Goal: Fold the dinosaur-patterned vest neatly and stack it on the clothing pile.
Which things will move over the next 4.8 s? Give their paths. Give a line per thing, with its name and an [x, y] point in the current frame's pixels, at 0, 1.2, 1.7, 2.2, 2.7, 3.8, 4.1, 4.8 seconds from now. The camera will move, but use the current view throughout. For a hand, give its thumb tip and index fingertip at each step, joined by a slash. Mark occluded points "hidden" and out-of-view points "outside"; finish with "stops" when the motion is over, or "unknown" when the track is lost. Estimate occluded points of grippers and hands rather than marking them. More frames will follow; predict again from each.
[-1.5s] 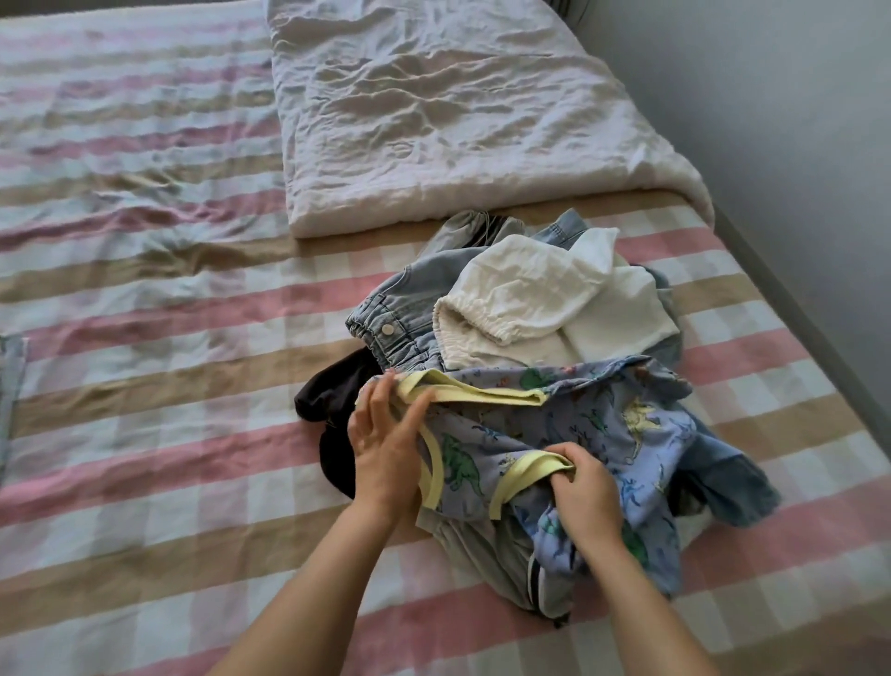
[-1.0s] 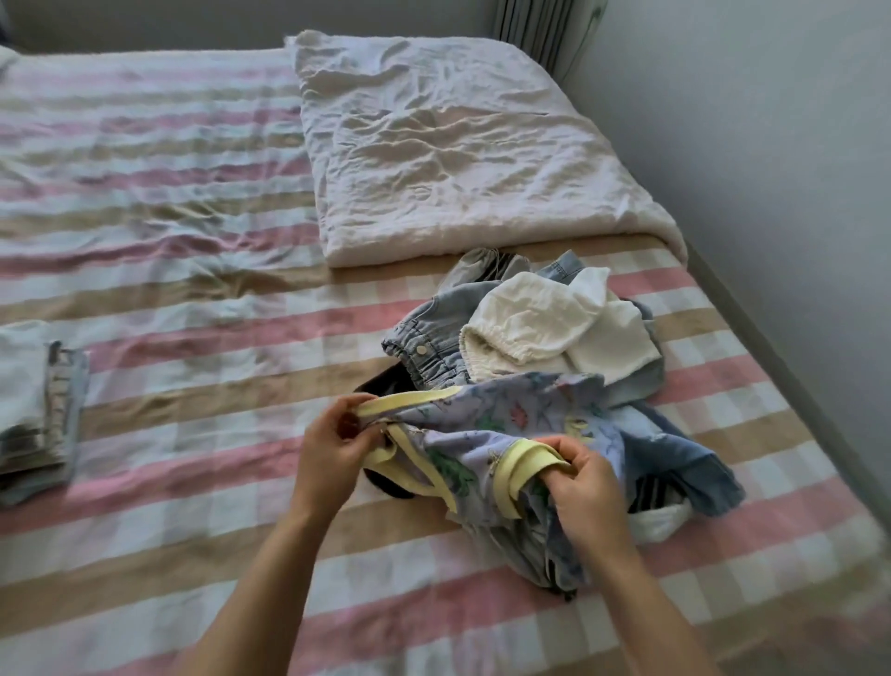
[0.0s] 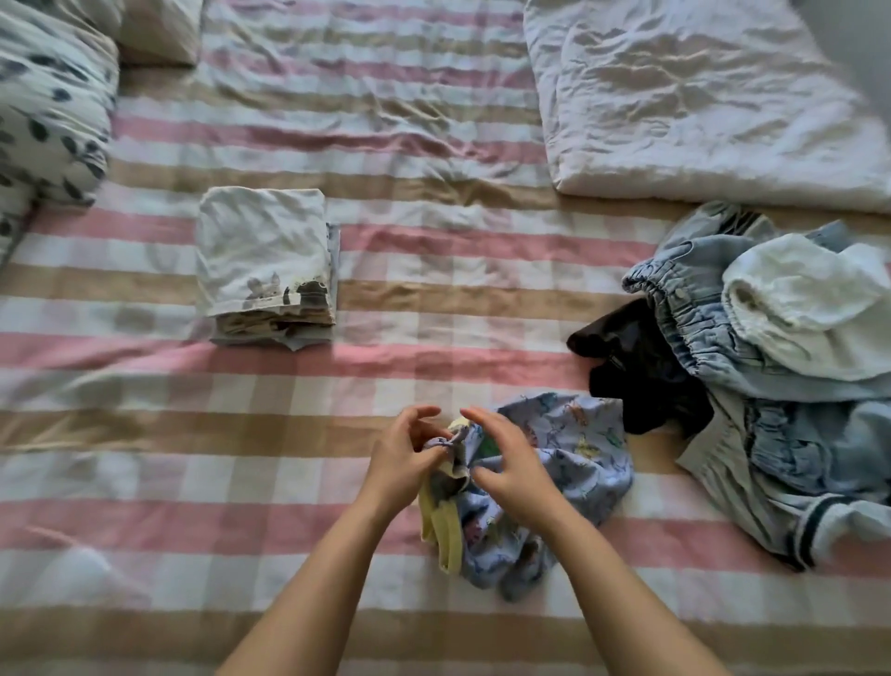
dinosaur-patterned vest: [543, 467] [504, 457] [442, 538] [459, 532] [449, 592] [447, 420] [455, 400] [452, 405]
left hand: [443, 449]/[439, 412] [378, 433]/[350, 439] [397, 529]/[381, 544] [442, 473]/[437, 468] [255, 498]/[246, 512] [383, 280]/[376, 285] [381, 246]/[378, 239] [332, 394]/[333, 400]
right hand: [474, 466]/[458, 411] [664, 317]/[679, 329] [550, 463]/[546, 462] [565, 477]/[562, 468] [700, 523]/[692, 537] [523, 287]/[523, 286] [515, 250]/[517, 246] [573, 463]/[574, 470]

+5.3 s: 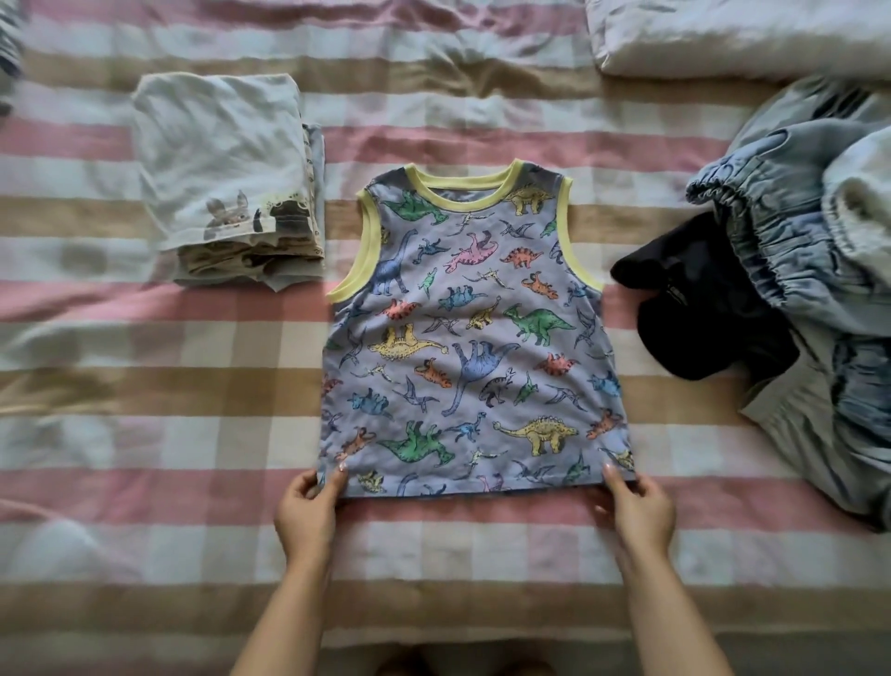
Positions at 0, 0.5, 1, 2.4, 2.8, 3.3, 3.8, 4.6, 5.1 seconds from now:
dinosaur-patterned vest: [471, 342] [473, 357] [473, 342] [473, 424] [471, 426] [470, 417] [462, 415] [460, 412] [383, 417]
left hand: [340, 467]/[333, 472] [327, 488]/[310, 480] [413, 252]/[416, 241] [374, 492]/[377, 496] [408, 383]/[416, 355] [420, 358]/[411, 312] [582, 369]/[565, 346] [547, 348]/[557, 330] [320, 360]/[321, 342]
right hand: [604, 465]/[604, 471] [623, 488]/[641, 487] [534, 252]/[525, 247] [574, 488]/[572, 497] [591, 358]/[616, 367] [591, 348]/[616, 339] [592, 438]/[633, 417] [528, 490]/[546, 485] [321, 498]/[318, 468]

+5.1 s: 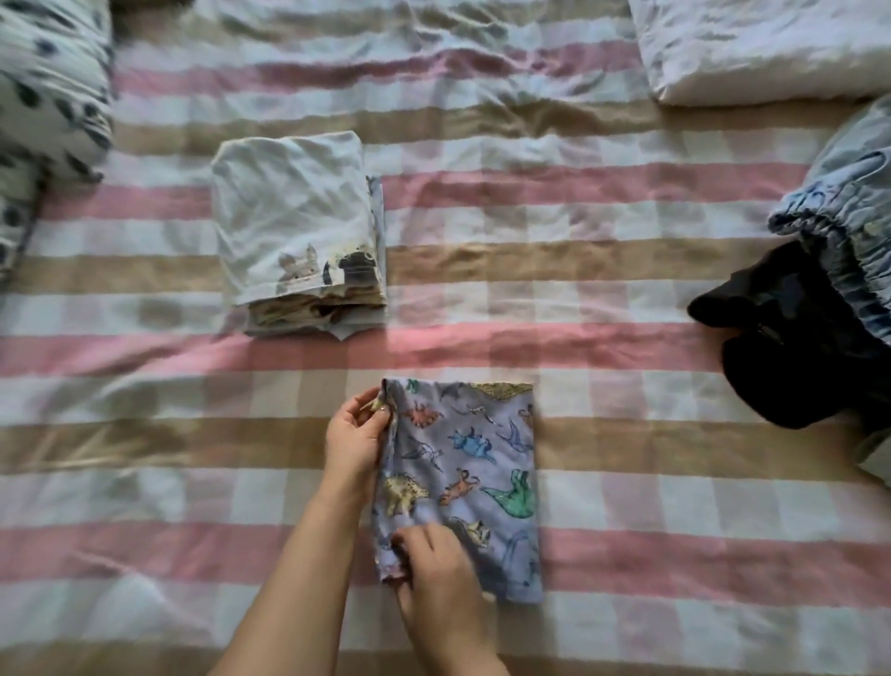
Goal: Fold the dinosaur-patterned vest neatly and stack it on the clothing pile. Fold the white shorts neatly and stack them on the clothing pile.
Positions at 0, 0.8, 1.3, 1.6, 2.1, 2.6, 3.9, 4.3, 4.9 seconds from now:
dinosaur-patterned vest: [462, 481] [442, 477] [223, 205] [269, 180] [282, 210] stops
white shorts: outside outside outside outside outside outside outside outside [735, 534]
left hand: [386, 413]/[385, 392] [395, 487]/[401, 487] [182, 219]/[178, 213] [219, 178]/[218, 174] [241, 295]/[236, 299] [538, 352]/[538, 340] outside [749, 477]/[767, 452] [524, 537]/[502, 506]
right hand: [394, 566]/[390, 532] [497, 492]/[499, 497] [311, 192]/[295, 178] [322, 167]/[328, 160] [387, 281]/[387, 284] [602, 369]/[591, 367] outside [860, 563]/[865, 549] [598, 578]/[596, 568]

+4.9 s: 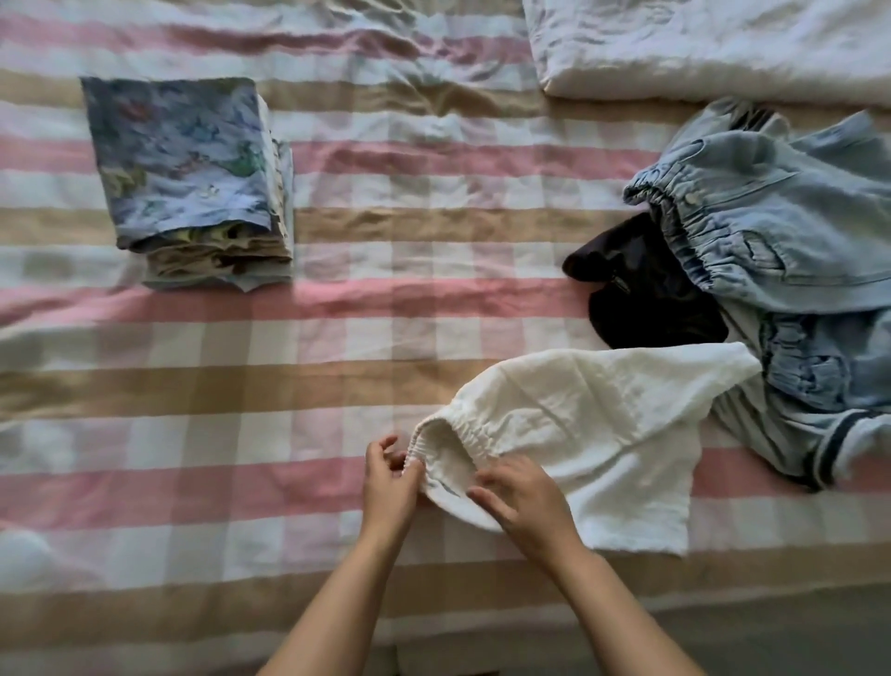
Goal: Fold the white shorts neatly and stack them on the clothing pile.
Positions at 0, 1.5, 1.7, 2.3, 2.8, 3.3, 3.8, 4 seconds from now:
white shorts: [585, 439] [631, 475] [582, 483] [489, 219] [414, 122] [406, 338] [408, 367] [413, 398]
left hand: [416, 461]/[399, 437] [441, 438]/[464, 415] [427, 377]/[364, 277] [390, 112]/[386, 60] [384, 206]/[370, 167] [410, 486]/[401, 456] [409, 481]/[374, 471] [409, 524]/[372, 506]
right hand: [473, 483]/[475, 478] [469, 427]/[488, 388] [514, 382]/[500, 334] [501, 84]/[480, 32] [472, 194]/[459, 167] [480, 468]/[466, 440] [466, 479]/[491, 460] [467, 523]/[490, 500]

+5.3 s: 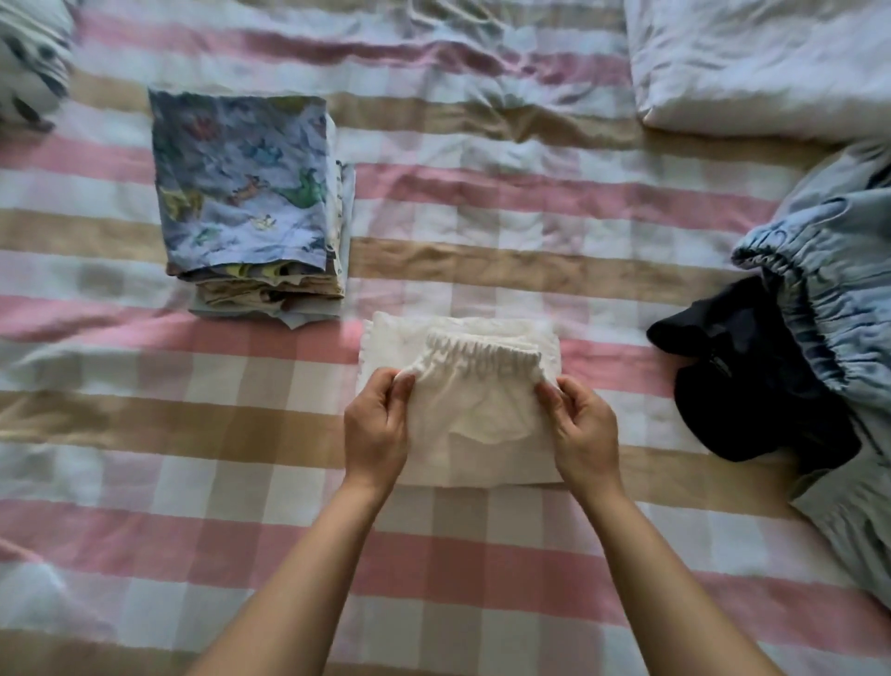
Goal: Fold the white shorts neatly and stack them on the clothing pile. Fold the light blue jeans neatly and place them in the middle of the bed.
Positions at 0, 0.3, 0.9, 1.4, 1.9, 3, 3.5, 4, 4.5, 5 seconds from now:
white shorts: [466, 407] [463, 407] [463, 397] [284, 219] [258, 207] [259, 192] stops
light blue jeans: [835, 286] [835, 286] [835, 286] [835, 286] [835, 286] [835, 286] [855, 329] [873, 354] [680, 425] [564, 436]
left hand: [407, 372]/[408, 398] [413, 351]/[406, 365] [398, 367]/[400, 373] [175, 180]/[177, 192] [172, 186]/[168, 207] [868, 366]/[855, 359] [847, 362]/[833, 358] [829, 419]/[826, 382] [351, 571]/[369, 526] [266, 584]/[257, 567]
right hand: [537, 379]/[549, 414] [519, 359]/[526, 367] [529, 361]/[529, 378] [364, 156]/[367, 183] [328, 164]/[332, 184] [879, 398]/[866, 381] [882, 418]/[890, 379] outside/[877, 447] [402, 632]/[396, 597] outside/[283, 657]

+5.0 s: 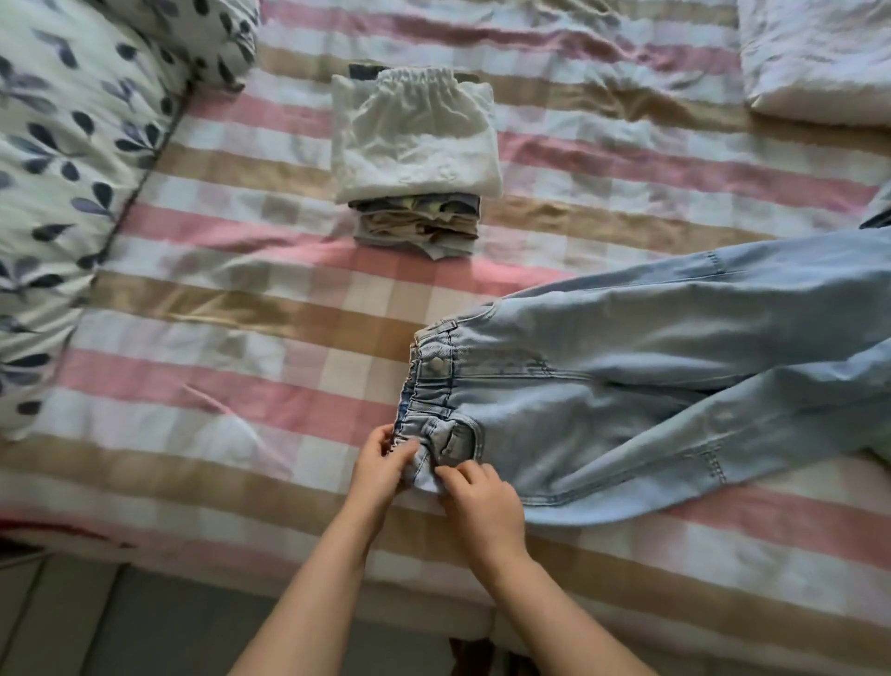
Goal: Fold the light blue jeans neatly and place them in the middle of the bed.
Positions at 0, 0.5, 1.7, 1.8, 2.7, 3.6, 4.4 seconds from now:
light blue jeans: [654, 376] [566, 390] [563, 326] [573, 321] [533, 356] [543, 380] [534, 390]
left hand: [416, 445]/[412, 430] [337, 445]/[327, 435] [377, 303]/[349, 305] [380, 297]/[359, 299] [481, 315]/[487, 302] [696, 488]/[693, 476] [650, 439]/[635, 428]
right hand: [438, 524]/[437, 492] [378, 501]/[374, 488] [439, 293]/[433, 283] [456, 280]/[450, 262] [552, 339]/[541, 321] [785, 451]/[797, 474] [784, 478]/[786, 498]

